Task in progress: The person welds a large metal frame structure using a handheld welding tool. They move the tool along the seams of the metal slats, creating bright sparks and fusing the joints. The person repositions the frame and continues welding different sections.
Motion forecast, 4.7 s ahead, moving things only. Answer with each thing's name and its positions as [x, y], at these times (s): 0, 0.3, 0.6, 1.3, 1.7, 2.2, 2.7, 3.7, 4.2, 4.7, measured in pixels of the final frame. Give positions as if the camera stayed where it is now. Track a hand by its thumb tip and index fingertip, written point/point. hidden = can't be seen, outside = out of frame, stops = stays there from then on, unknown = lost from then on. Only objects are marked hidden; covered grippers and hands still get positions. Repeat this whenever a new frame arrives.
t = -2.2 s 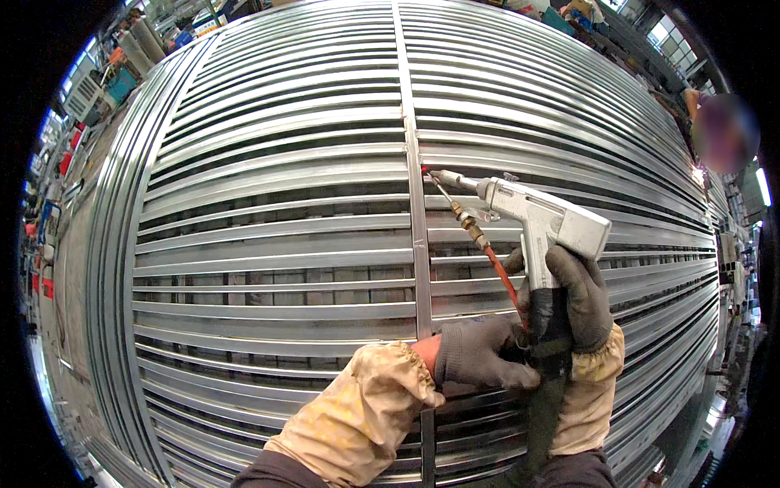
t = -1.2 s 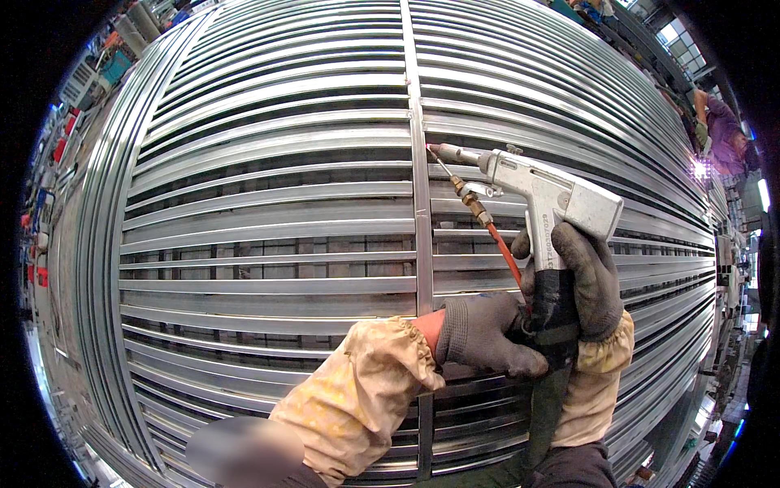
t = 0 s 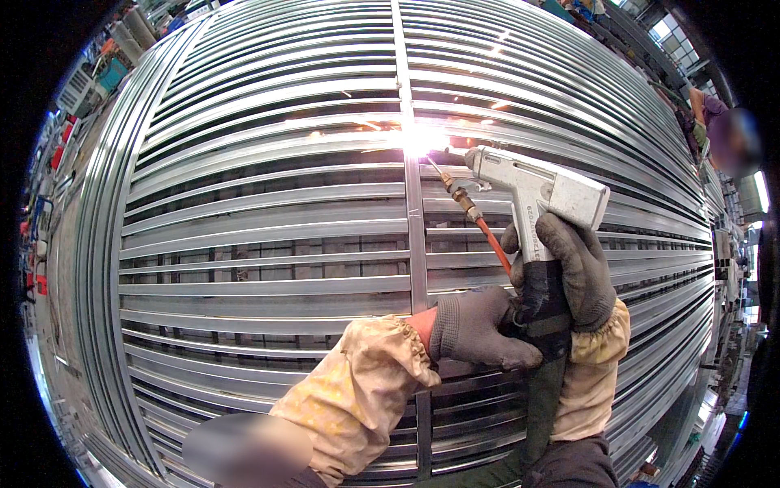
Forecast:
left hand: [532, 357]/[536, 346] [533, 357]/[535, 346] [531, 355]/[532, 346] [532, 359]/[538, 342] [532, 358]/[535, 346] [529, 360]/[534, 339] [523, 368]/[541, 330] [532, 362]/[537, 340] [529, 360]/[532, 344] [532, 367]/[540, 345]
right hand: [540, 220]/[523, 212] [540, 220]/[523, 218] [541, 222]/[523, 222] [540, 224]/[525, 218] [539, 222]/[522, 221] [541, 225]/[521, 225] [540, 228]/[521, 228] [541, 228]/[519, 234] [542, 230]/[520, 231] [551, 229]/[532, 219]

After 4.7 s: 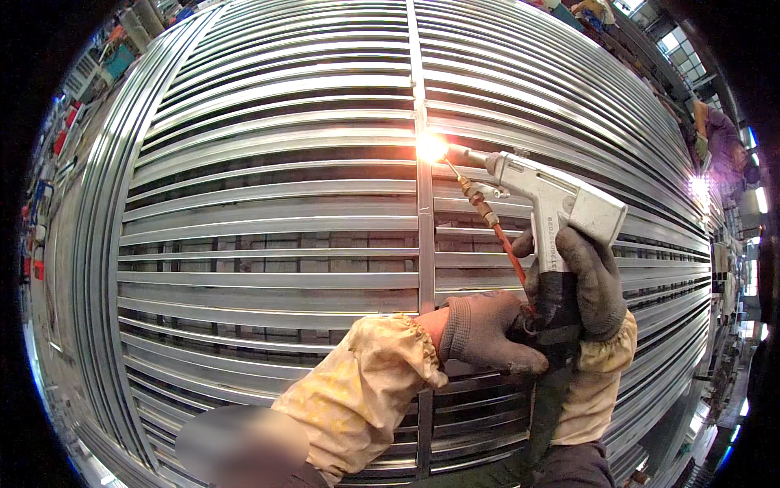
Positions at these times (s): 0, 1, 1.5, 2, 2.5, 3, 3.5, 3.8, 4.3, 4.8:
silver handheld laser welding gun: [551, 195] [536, 173] [529, 168] [526, 168] [526, 171] [526, 172] [525, 171] [525, 173] stops
left hand: [537, 368]/[544, 347] [549, 342]/[552, 319] [545, 337]/[554, 314] [545, 337]/[550, 320] [542, 340]/[549, 316] [541, 344]/[553, 306] [540, 343]/[547, 316] [543, 343]/[550, 316] [536, 352]/[553, 311] [539, 349]/[551, 305]
right hand: [563, 232]/[543, 222] [546, 209]/[526, 207] [541, 201]/[521, 203] [538, 201]/[516, 210] [540, 201]/[518, 214] [537, 200]/[516, 213] [533, 202]/[514, 217] [535, 204]/[514, 220] [533, 212]/[514, 208] [534, 215]/[515, 223]

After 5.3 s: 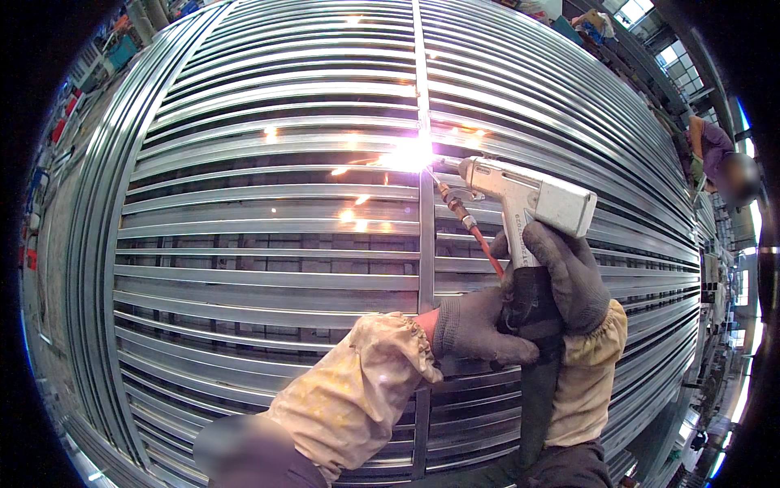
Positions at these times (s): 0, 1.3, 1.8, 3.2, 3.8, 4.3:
silver handheld laser welding gun: [520, 194] [530, 210] [530, 208] [526, 210] [526, 214] [546, 202]
left hand: [532, 356]/[550, 301] [526, 391]/[554, 367] [529, 388]/[555, 364] [536, 380]/[556, 363] [534, 386]/[553, 369] [531, 385]/[559, 365]
right hand: [529, 231]/[511, 230] [533, 250]/[528, 237] [538, 245]/[529, 229] [531, 243]/[517, 237] [530, 248]/[514, 247] [552, 238]/[539, 225]

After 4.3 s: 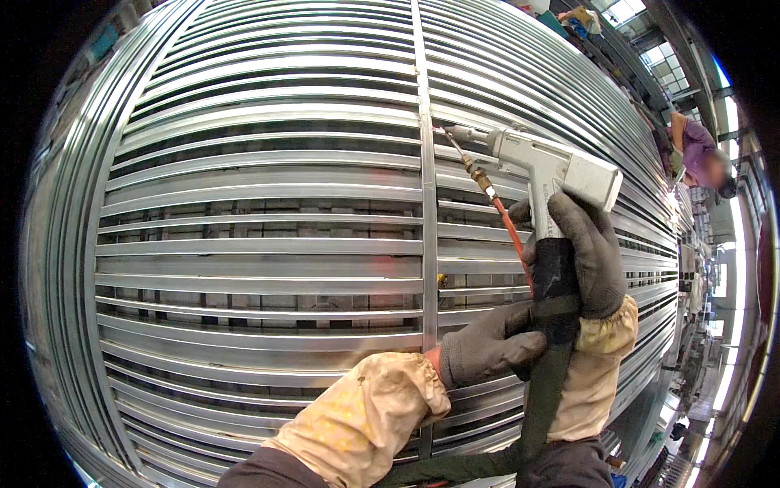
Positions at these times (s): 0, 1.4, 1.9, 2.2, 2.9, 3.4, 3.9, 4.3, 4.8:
silver handheld laser welding gun: [548, 168] [546, 186] [540, 179] [540, 180] [540, 181] [539, 180] [539, 181] stops
left hand: [543, 338]/[561, 324] [548, 353]/[560, 341] [548, 343]/[559, 338] [548, 345]/[557, 340] [548, 348]/[555, 339] [548, 347]/[558, 337] [547, 348]/[558, 340] [545, 350]/[558, 339] [544, 354]/[556, 341]
right hand: [558, 197]/[541, 190] [554, 215]/[538, 214] [549, 208]/[532, 208] [549, 206]/[531, 209] [548, 209]/[531, 209] [547, 207]/[529, 212] [547, 207]/[530, 208] [547, 212]/[527, 212] [545, 214]/[527, 216]

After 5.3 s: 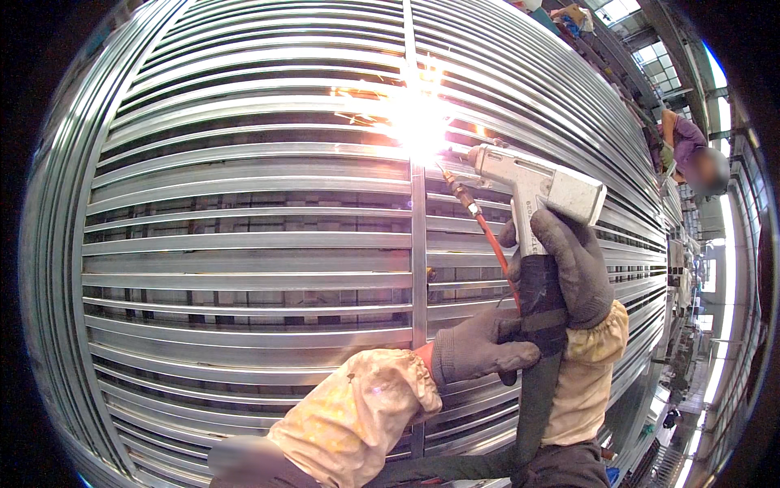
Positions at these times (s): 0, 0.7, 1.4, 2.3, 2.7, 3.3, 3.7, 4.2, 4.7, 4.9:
silver handheld laser welding gun: [531, 183] [533, 188] [548, 219] [545, 220] [543, 219] [541, 216] [541, 216] [542, 220] [540, 223] [541, 226]
left hand: [537, 353]/[548, 336] [536, 358]/[546, 342] [538, 380]/[543, 368] [541, 378]/[542, 365] [543, 378]/[539, 370] [540, 378]/[539, 369] [539, 379]/[540, 367] [537, 381]/[541, 364] [534, 385]/[541, 370] [536, 389]/[544, 368]
right hand: [538, 212]/[522, 209] [540, 218]/[520, 217] [556, 257]/[543, 241] [554, 257]/[538, 241] [552, 254]/[533, 241] [551, 253]/[531, 245] [550, 251]/[531, 241] [551, 255]/[529, 247] [549, 259]/[529, 249] [550, 262]/[527, 254]

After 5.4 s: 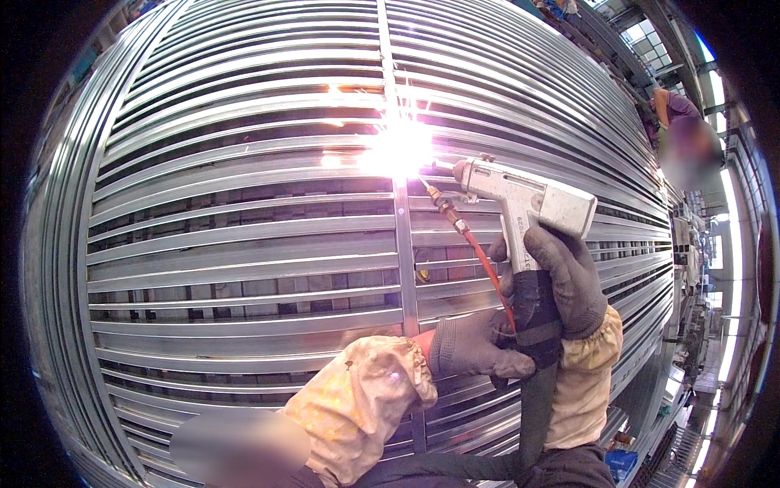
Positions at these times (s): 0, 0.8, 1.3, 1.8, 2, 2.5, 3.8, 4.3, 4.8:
silver handheld laser welding gun: [522, 198] [517, 206] [525, 181] [515, 164] stops
left hand: [530, 371]/[543, 333] [523, 368]/[534, 346] [522, 356]/[538, 335] [532, 334]/[539, 328] [531, 330]/[540, 320] [534, 325]/[540, 322] [532, 330]/[539, 326] stops
right hand: [532, 229]/[508, 230] [527, 245]/[514, 226] [530, 226]/[518, 212] [529, 203]/[511, 188] [526, 199]/[509, 184] [526, 197]/[506, 188] stops

